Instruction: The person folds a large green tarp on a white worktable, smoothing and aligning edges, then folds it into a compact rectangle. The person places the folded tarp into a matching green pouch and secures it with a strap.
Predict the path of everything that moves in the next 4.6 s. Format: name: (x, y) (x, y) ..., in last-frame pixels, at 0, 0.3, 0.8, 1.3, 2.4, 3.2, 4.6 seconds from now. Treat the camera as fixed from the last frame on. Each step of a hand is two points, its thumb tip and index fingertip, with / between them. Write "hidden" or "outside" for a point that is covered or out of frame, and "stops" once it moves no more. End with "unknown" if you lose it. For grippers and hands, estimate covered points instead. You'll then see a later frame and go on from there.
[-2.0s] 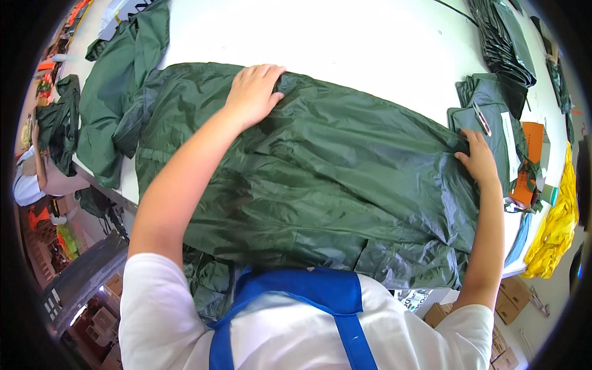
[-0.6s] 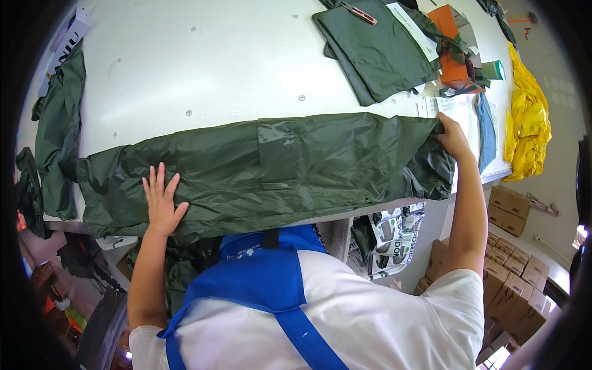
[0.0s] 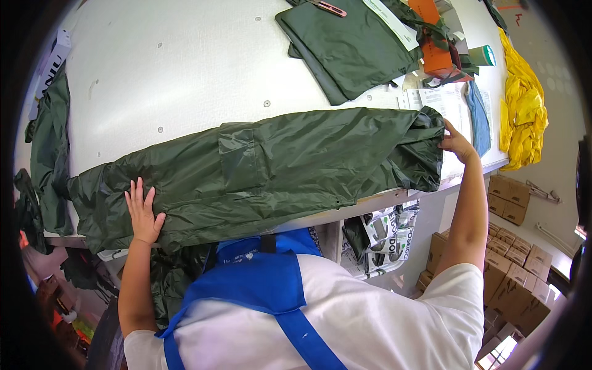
large green tarp: (259, 171) (260, 173) (260, 177) (228, 181) (170, 190) (151, 195) (152, 209)
left hand: (164, 213)/(152, 188) (164, 212)/(152, 187) (165, 212)/(153, 187) (172, 209)/(159, 185) (151, 214)/(151, 206) (90, 227)/(88, 224) (112, 199)/(104, 183)
right hand: (441, 140)/(440, 113) (450, 146)/(440, 132) (451, 133)/(449, 127) (329, 183)/(331, 150) (285, 205)/(258, 198) (286, 207)/(265, 189) (231, 194)/(223, 177)

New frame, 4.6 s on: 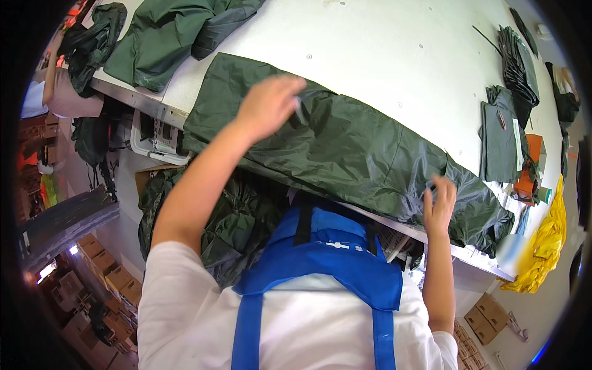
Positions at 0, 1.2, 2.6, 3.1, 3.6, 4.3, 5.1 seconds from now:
large green tarp: (347, 153) (348, 141) (472, 190) (447, 181) (435, 179) (452, 185) (473, 203)
left hand: (296, 104)/(300, 84) (222, 136)/(209, 140) (444, 231)/(472, 221) (350, 173)/(378, 166) (405, 141)/(412, 117) (422, 144)/(402, 117) (429, 211)/(456, 190)
right hand: (423, 192)/(431, 178) (372, 198)/(391, 170) (374, 224)/(372, 205) (496, 218)/(492, 221) (476, 192)/(487, 183) (457, 188)/(460, 173) (446, 243)/(442, 236)

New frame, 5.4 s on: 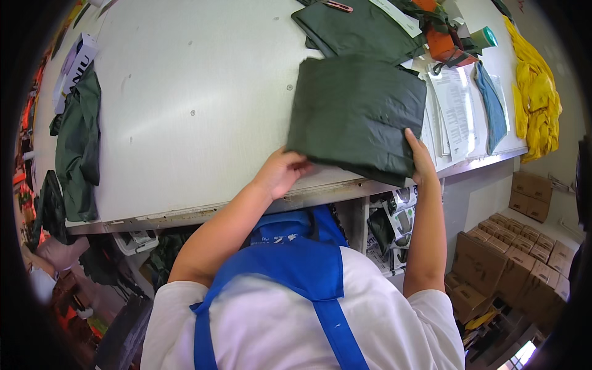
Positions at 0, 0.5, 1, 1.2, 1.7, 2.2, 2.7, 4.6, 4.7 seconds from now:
large green tarp: (358, 116) (299, 122) (288, 127) (288, 139) (276, 147) (309, 145) (355, 154) (285, 180) (288, 173)
green fabric pouch: hidden hidden hidden hidden hidden hidden (358, 43) (212, 123) (213, 120)
left hand: (301, 150)/(300, 134) (281, 158)/(269, 141) (264, 152)/(261, 138) (284, 173)/(281, 165) (296, 186)/(311, 184) (278, 78)/(281, 75) (358, 61)/(356, 60) (222, 160)/(232, 140) (219, 161)/(229, 141)
right hand: (407, 132)/(400, 136) (362, 146)/(359, 141) (334, 118)/(329, 124) (325, 138)/(327, 122) (301, 207)/(317, 136) (341, 185)/(355, 141) (368, 193)/(383, 159) (314, 185)/(304, 149) (315, 179)/(308, 142)

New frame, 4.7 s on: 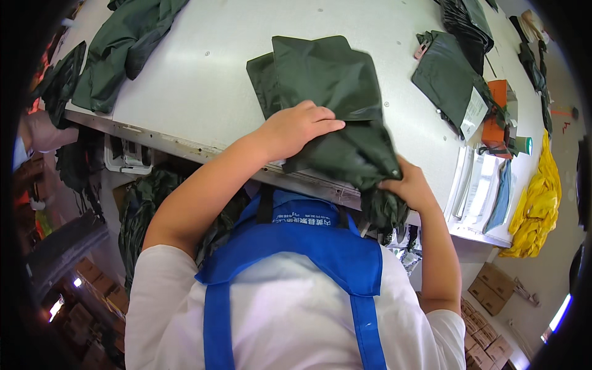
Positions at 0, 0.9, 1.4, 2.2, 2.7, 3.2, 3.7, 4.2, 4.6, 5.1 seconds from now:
large green tarp: (361, 171) (394, 154) (402, 172) (388, 189) (387, 176) (357, 166) (364, 178) (359, 190) (349, 188) (340, 186)
green fabric pouch: (333, 91) (402, 85) (409, 93) (405, 111) (412, 99) (377, 111) (376, 122) (374, 129) (361, 121) (354, 122)
green fabric pouch: (266, 79) (301, 93) stops
left hand: (313, 128)/(337, 117) (351, 113)/(347, 87) (379, 148)/(383, 133) (383, 166)/(400, 159) (356, 151)/(373, 120) (317, 175)/(339, 156) (347, 172)/(338, 163) (356, 179)/(348, 137) (344, 179)/(335, 132) (338, 179)/(333, 138)
right hand: (384, 187)/(388, 156) (400, 174)/(407, 168) (406, 185)/(415, 176) (401, 173)/(410, 172) (413, 157)/(412, 147) (391, 148)/(389, 155) (400, 157)/(400, 156) (378, 160)/(376, 147) (348, 149)/(352, 125) (337, 137)/(348, 113)

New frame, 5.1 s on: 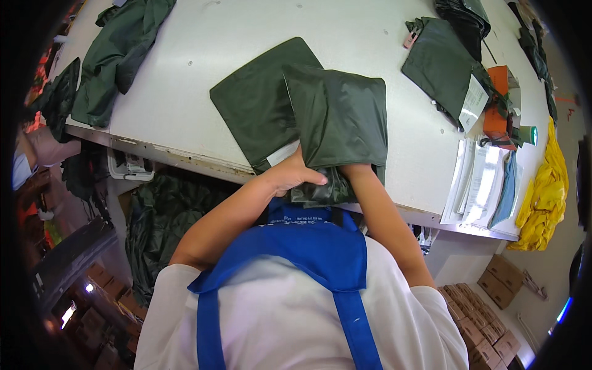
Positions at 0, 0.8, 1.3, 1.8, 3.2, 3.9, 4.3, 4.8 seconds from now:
large green tarp: (328, 187) (316, 197) (354, 126) (336, 141) (350, 157) (336, 181) (338, 173) (339, 174)
green fabric pouch: (340, 120) (339, 131) (379, 102) (357, 177) (367, 185) (363, 188) (358, 182) (373, 174)
left hand: (324, 181)/(320, 137) (308, 199)/(302, 149) (259, 89)/(297, 77) (316, 149)/(319, 124) (333, 145)/(336, 141) (339, 127)/(335, 123) (319, 143)/(320, 139) (318, 156)/(315, 155)
right hand: (325, 137)/(335, 111) (328, 181)/(337, 153) (404, 149)/(397, 143) (359, 108)/(368, 100) (383, 130)/(376, 116) (354, 141)/(371, 125) (379, 124)/(382, 118) (319, 175)/(332, 152)

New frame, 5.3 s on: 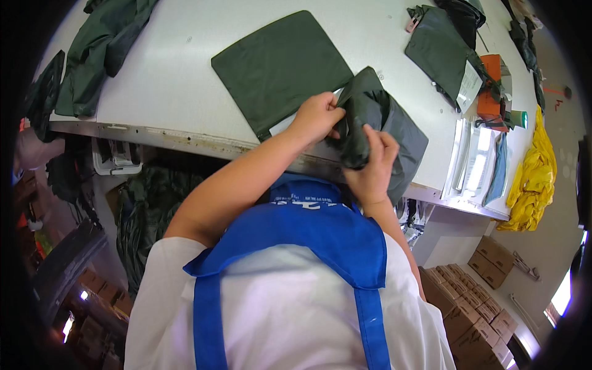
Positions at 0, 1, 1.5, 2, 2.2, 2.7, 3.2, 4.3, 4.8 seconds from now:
large green tarp: (359, 129) (348, 118) (345, 114) (329, 105) (344, 93) (348, 105) (357, 117) hidden hidden
green fabric pouch: (388, 139) (376, 137) (368, 135) (360, 136) (361, 135) (361, 140) (364, 145) (370, 137) (361, 151)
left hand: (344, 113)/(343, 113) (323, 140)/(318, 139) (315, 143)/(310, 140) (311, 110)/(304, 100) (319, 102)/(311, 102) (329, 121)/(323, 118) (338, 137)/(337, 132) (334, 140)/(326, 105) (330, 156)/(323, 115)
right hand: (352, 158)/(366, 127) (339, 150)/(338, 133) (324, 155)/(329, 138) (323, 120)/(333, 93) (315, 119)/(328, 90) (330, 146)/(336, 113) (367, 122)/(367, 120) (334, 148)/(360, 115) (361, 113)/(365, 104)

